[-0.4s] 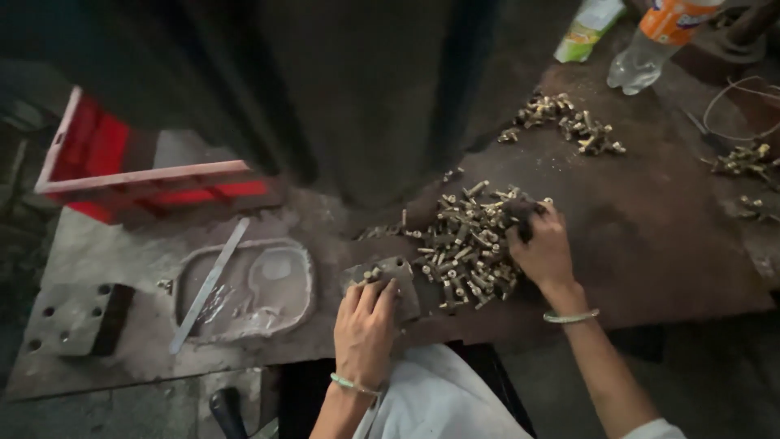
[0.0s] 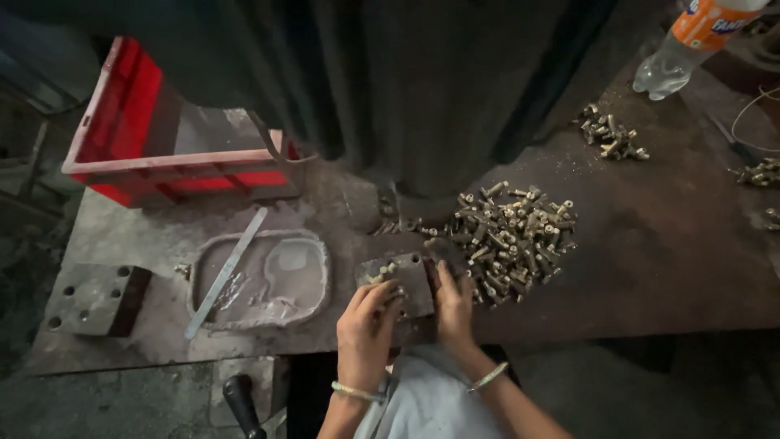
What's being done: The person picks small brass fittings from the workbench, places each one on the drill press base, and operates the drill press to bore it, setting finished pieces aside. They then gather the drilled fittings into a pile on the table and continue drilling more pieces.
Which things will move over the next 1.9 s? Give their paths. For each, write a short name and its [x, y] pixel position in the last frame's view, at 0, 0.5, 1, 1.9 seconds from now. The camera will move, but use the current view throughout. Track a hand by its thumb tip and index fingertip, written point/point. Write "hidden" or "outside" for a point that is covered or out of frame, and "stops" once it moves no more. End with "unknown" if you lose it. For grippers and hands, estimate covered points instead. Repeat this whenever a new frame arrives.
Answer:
small dark rag: [446, 257] [471, 303] [484, 313] [421, 296]
left hand: [397, 303]/[395, 282] [446, 292]/[450, 275] [402, 304]/[398, 288] [284, 294]/[292, 285]
right hand: [440, 267]/[434, 261] [490, 302]/[472, 295] [499, 309]/[483, 307] [441, 287]/[431, 285]

